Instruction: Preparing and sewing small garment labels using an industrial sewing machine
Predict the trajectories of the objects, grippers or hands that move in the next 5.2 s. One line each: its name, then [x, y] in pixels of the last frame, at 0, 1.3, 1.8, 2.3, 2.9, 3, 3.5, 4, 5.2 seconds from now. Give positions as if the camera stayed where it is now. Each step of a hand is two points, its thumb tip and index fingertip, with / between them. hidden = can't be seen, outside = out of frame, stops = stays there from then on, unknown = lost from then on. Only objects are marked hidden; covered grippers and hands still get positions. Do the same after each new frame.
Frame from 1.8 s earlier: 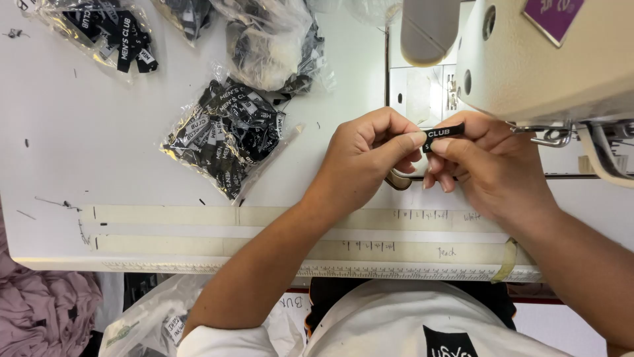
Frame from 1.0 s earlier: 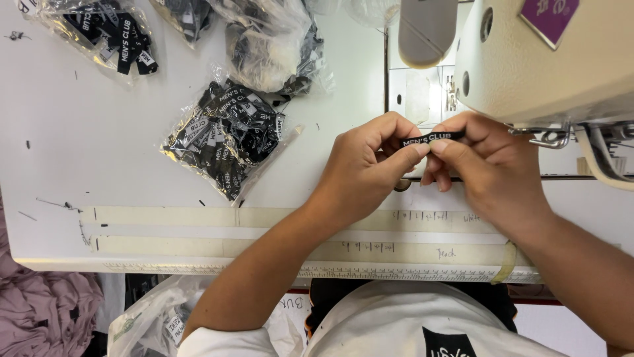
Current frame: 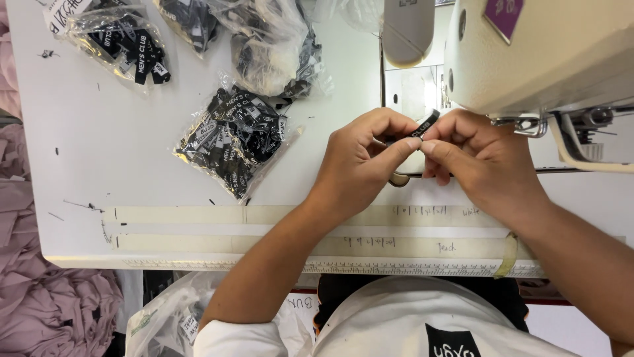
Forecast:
left hand: [416, 142]/[419, 143] [408, 136]/[409, 150] [403, 142]/[414, 139] [412, 146]/[411, 130] [411, 145]/[406, 126] [412, 146]/[409, 126] [414, 150]/[406, 119] [406, 144]/[394, 114] [412, 153]/[405, 123]
right hand: [424, 144]/[426, 153] [430, 143]/[429, 149] [430, 139]/[426, 141] [425, 136]/[424, 146] [428, 135]/[424, 146] [428, 135]/[424, 147] [425, 135]/[427, 152] [432, 136]/[427, 138] [432, 141]/[429, 139]

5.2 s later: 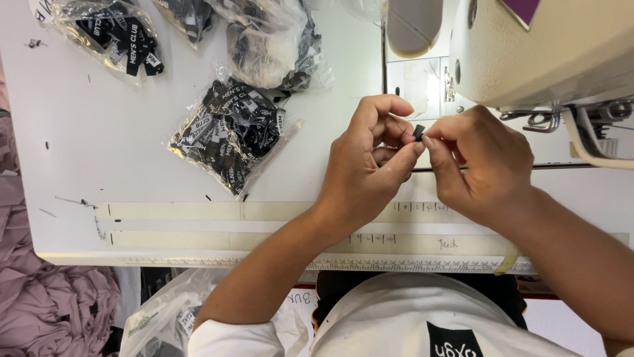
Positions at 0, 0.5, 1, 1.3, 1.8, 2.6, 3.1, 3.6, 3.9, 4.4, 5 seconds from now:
black MEN'S CLUB label with size tab: [419, 133] [427, 129] [420, 137] [416, 130] [406, 128] [413, 129] [418, 129] [421, 130] [405, 113] [427, 111] [419, 136]
left hand: [416, 147]/[409, 116] [422, 142]/[410, 126] [412, 143]/[397, 133] [420, 138]/[395, 126] [412, 133]/[390, 113] [402, 123]/[406, 129] [408, 132]/[412, 133] [405, 128]/[414, 124] [386, 113]/[390, 121] [414, 132]/[412, 106] [404, 128]/[416, 134]
right hand: [436, 135]/[432, 133] [437, 133]/[438, 141] [435, 144]/[437, 148] [430, 130]/[422, 135] [416, 139]/[420, 139] [429, 138]/[429, 141] [441, 129]/[439, 136] [441, 129]/[443, 136] [413, 155]/[433, 137] [434, 121]/[441, 127] [429, 124]/[433, 134]

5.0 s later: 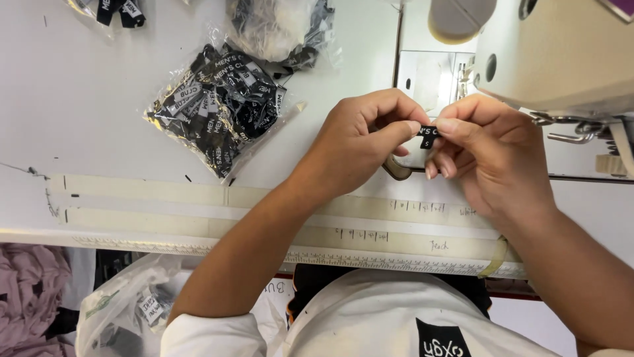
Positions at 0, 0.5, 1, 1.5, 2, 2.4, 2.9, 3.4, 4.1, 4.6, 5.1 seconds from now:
black MEN'S CLUB label with size tab: [428, 134] [433, 118] [432, 121] [433, 120] [420, 111] [472, 183] [504, 217] [541, 264] [528, 307] [518, 290] [521, 289]
black thread snips: hidden hidden hidden hidden hidden outside outside [619, 281] outside outside outside
left hand: [415, 124]/[426, 131] [420, 119]/[420, 131] [418, 118]/[421, 133] [425, 122]/[421, 136] [406, 103]/[406, 116] [419, 157]/[425, 155] [498, 225]/[500, 220] [527, 267]/[533, 260] [520, 307]/[535, 291] [510, 295]/[518, 274] [509, 296]/[523, 274]
right hand: [438, 122]/[441, 133] [434, 125]/[433, 136] [445, 120]/[442, 126] [440, 123]/[438, 128] [434, 130]/[426, 147] [483, 191]/[480, 201] outside [547, 246]/[554, 212] [534, 307]/[509, 277] [553, 311]/[527, 289] [560, 290]/[532, 272]

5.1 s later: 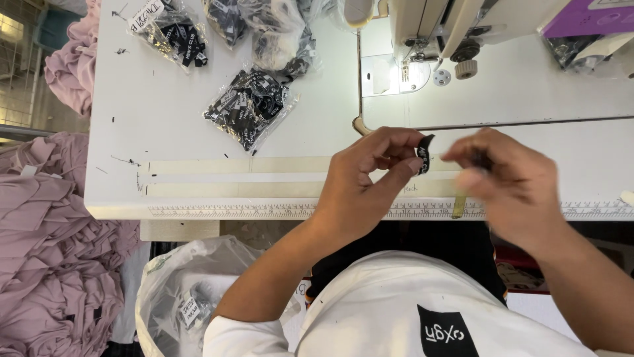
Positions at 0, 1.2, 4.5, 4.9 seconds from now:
black thread snips: [480, 161] hidden [585, 117] [585, 117]
left hand: [416, 161]/[422, 145] [159, 36]/[161, 36] [297, 89]/[296, 91] [388, 152]/[392, 139]

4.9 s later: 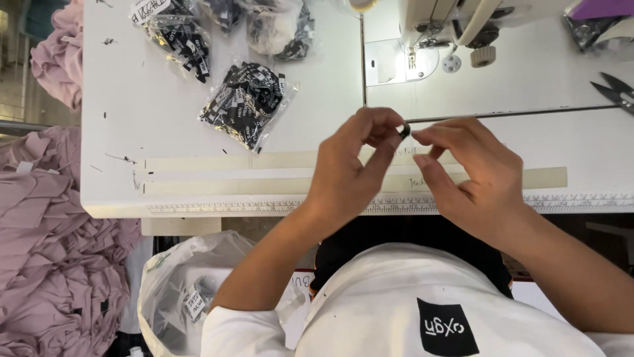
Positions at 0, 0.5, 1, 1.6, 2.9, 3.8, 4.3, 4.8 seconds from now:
small black size tag: [404, 131] [424, 147] [419, 149] [412, 161] [442, 166] [438, 168] [415, 145] [431, 120]
left hand: [395, 139]/[399, 124] [420, 153]/[415, 140] [408, 151]/[412, 139] [386, 152]/[397, 134] [270, 93]/[271, 100] [253, 77]/[263, 72] [404, 138]/[417, 113] [414, 134]/[419, 105]
right hand: [422, 150]/[419, 136] [434, 146]/[433, 142] [437, 152]/[437, 159] [424, 154]/[423, 164] [457, 162]/[455, 171] [450, 167]/[448, 171] [425, 144]/[425, 144] [436, 117]/[435, 120]

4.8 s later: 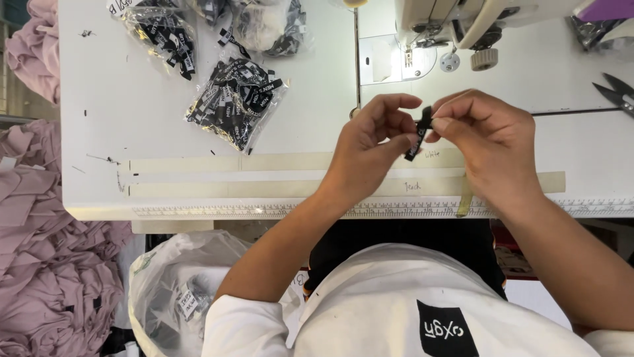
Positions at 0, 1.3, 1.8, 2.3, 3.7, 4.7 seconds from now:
small black size tag: [430, 123] [412, 93] [407, 96] [405, 96] [406, 91] [407, 87]
black MEN'S CLUB label: [419, 134] [401, 91] [403, 88] [398, 91] [401, 87] [401, 76]
left hand: [412, 138]/[418, 108] [393, 93]/[389, 60] [394, 92]/[389, 58] [393, 89]/[389, 66] [387, 73]/[395, 65] [389, 109]/[397, 94]
right hand: [435, 120]/[434, 124] [418, 89]/[416, 98] [410, 91]/[412, 102] [412, 93]/[410, 99] [423, 109]/[407, 95] [427, 108]/[413, 89]

